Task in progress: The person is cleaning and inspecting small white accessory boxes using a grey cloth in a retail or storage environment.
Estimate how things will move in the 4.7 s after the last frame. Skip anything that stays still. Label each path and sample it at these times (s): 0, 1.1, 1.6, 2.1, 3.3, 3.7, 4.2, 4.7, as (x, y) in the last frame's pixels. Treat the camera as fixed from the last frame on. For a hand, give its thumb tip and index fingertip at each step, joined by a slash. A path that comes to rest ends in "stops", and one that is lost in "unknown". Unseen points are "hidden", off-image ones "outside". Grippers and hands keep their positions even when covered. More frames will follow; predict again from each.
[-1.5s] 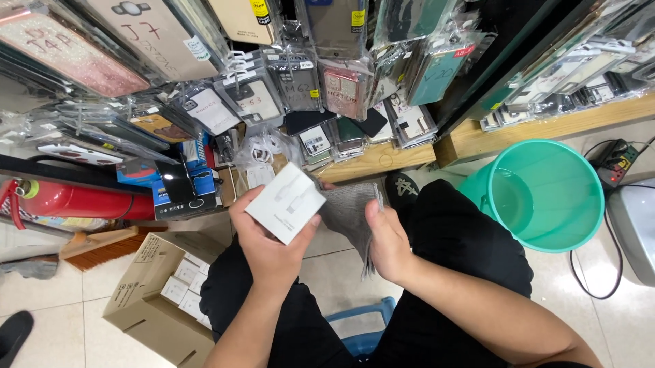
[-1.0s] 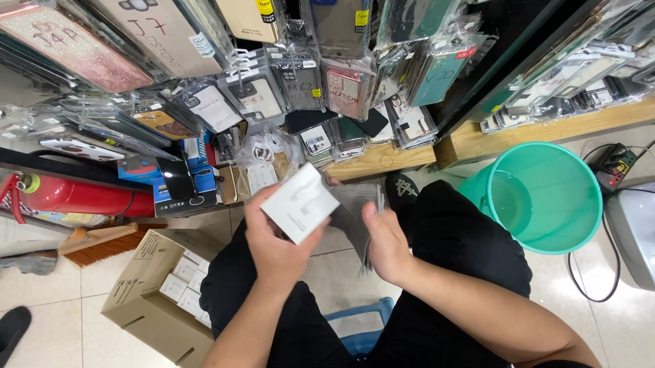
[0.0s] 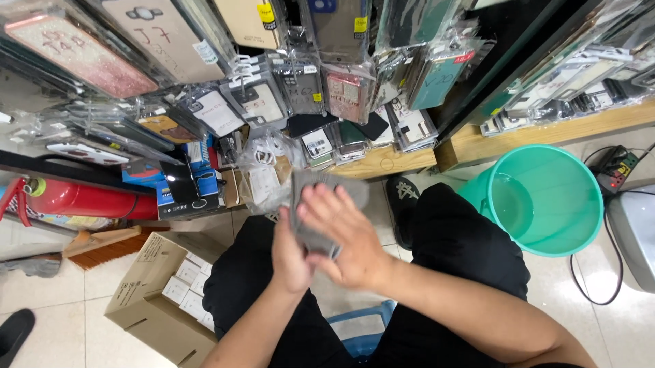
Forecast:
small white accessory box: (310, 223) (307, 205) (317, 234) (289, 214) (299, 229) (300, 232) (268, 213) (279, 219)
grey cloth: (320, 208) (311, 229) (352, 199) (297, 251) (323, 228) (321, 225) (313, 254) (316, 247)
left hand: (282, 210)/(320, 193) (278, 206)/(310, 178) (304, 210)/(310, 203) (272, 201)/(281, 201) (293, 203)/(291, 197) (292, 210)/(294, 203) (253, 198)/(256, 192) (267, 201)/(269, 196)
right hand: (307, 258)/(303, 208) (304, 282)/(294, 231) (371, 208)/(351, 224) (313, 304)/(293, 255) (329, 248)/(308, 214) (326, 244)/(309, 203) (322, 268)/(299, 234) (320, 264)/(304, 229)

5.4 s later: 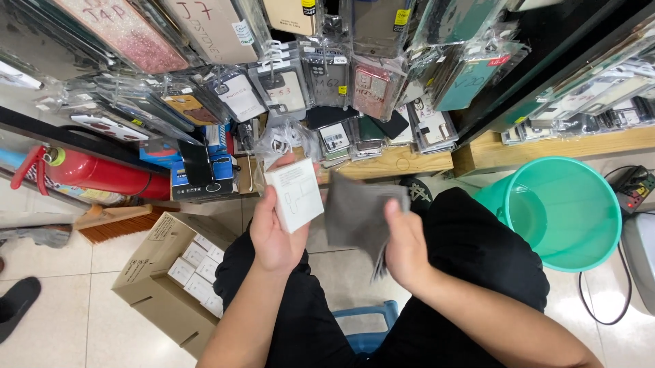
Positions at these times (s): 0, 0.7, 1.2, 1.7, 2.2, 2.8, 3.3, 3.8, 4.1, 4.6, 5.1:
small white accessory box: (295, 194) (298, 191) (301, 189) (322, 219) (315, 196) (245, 197) (243, 240) (168, 267) (179, 252) (182, 255) (189, 250)
grey cloth: (361, 216) (337, 204) (315, 230) (327, 194) (322, 241) (322, 93) (325, 82) stops
left hand: (273, 188)/(294, 158) (317, 202)/(328, 178) (271, 182)/(297, 165) (306, 185)/(327, 168) (287, 191)/(319, 174) (202, 189)/(241, 166) (228, 230)/(229, 207) (178, 258)/(166, 268) (191, 243)/(175, 251) (200, 266)/(189, 258) (262, 177)/(265, 175)
right hand: (369, 212)/(356, 217) (332, 250)/(331, 191) (320, 277)/(303, 237) (328, 227)/(325, 179) (315, 301)/(298, 244) (352, 58)/(339, 64) (341, 65)/(329, 71) (423, 180)/(417, 183) (452, 180)/(446, 184) (412, 181)/(409, 180) (430, 252)/(439, 218)

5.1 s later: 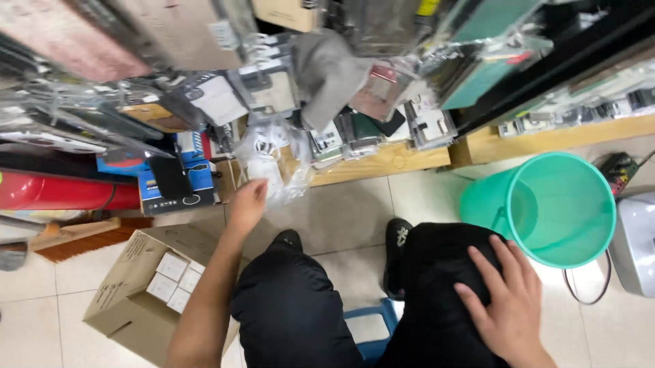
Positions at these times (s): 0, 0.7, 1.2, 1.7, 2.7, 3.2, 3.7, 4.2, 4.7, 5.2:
flattened white accessory carton: hidden hidden (282, 176) (313, 251) (385, 188) (371, 199) (390, 228) (390, 233) (383, 231) (392, 226)
left hand: (265, 187)/(268, 183) (289, 181)/(270, 173) (291, 182)/(266, 170) (325, 282)/(303, 227) (393, 236)/(396, 172) (388, 230)/(385, 190) (377, 241)/(393, 196) (388, 254)/(395, 205) (385, 257)/(396, 206) (405, 264)/(406, 203)
right hand: (461, 286)/(472, 249) (509, 284)/(523, 258) (508, 282)/(522, 257) (474, 267)/(487, 240) (389, 220)/(393, 178) (385, 211)/(380, 195) (395, 262)/(409, 259) (377, 273)/(412, 247) (380, 258)/(406, 247) (391, 249)/(431, 251)

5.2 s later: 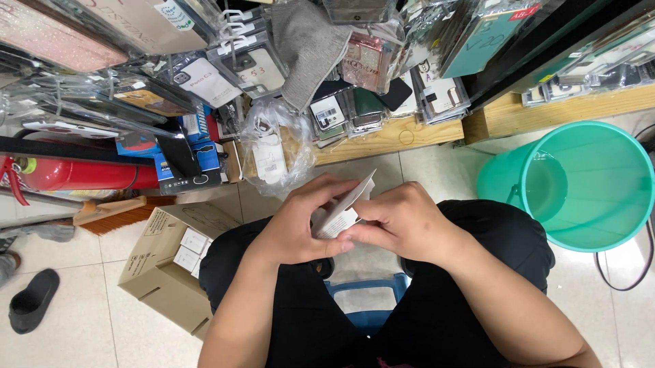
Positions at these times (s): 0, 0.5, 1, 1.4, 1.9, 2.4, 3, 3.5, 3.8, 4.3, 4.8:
flattened white accessory carton: (344, 208) (344, 211) (341, 203) (335, 184) (343, 186) (345, 199) (341, 178) (349, 193) (340, 193) (337, 173) (336, 163)
left hand: (356, 245)/(361, 183) (348, 255)/(359, 201) (340, 237)/(352, 207) (333, 207)/(345, 179) (337, 210)/(340, 192) (333, 215)/(329, 201) (339, 192)/(324, 194) (341, 183)/(333, 209) (321, 172)/(323, 205) (318, 169)/(313, 203) (326, 181)/(322, 192)
right hand: (342, 230)/(384, 231) (349, 221)/(353, 219) (354, 217)/(352, 212) (346, 197)/(345, 175) (361, 198)/(354, 182) (362, 204)/(361, 174) (364, 178)/(358, 188) (373, 171)/(365, 193) (365, 177)/(357, 197) (363, 177)/(362, 199) (348, 175)/(355, 204)

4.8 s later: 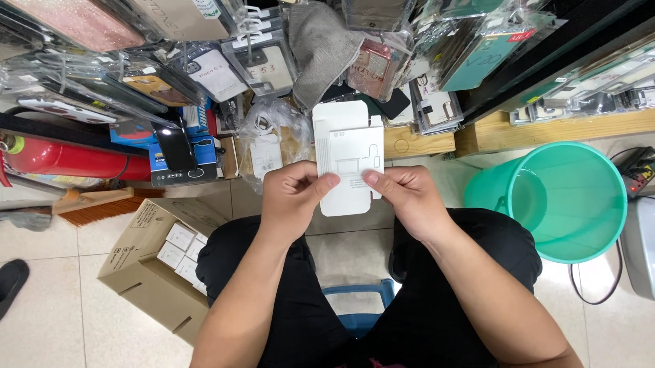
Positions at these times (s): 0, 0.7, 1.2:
flattened white accessory carton: (347, 158) (334, 167) (328, 182)
left hand: (335, 176)/(330, 186) (318, 171)/(318, 187) (298, 164)/(301, 200)
right hand: (359, 170)/(365, 198) (347, 187)/(344, 203) (339, 203)/(334, 212)

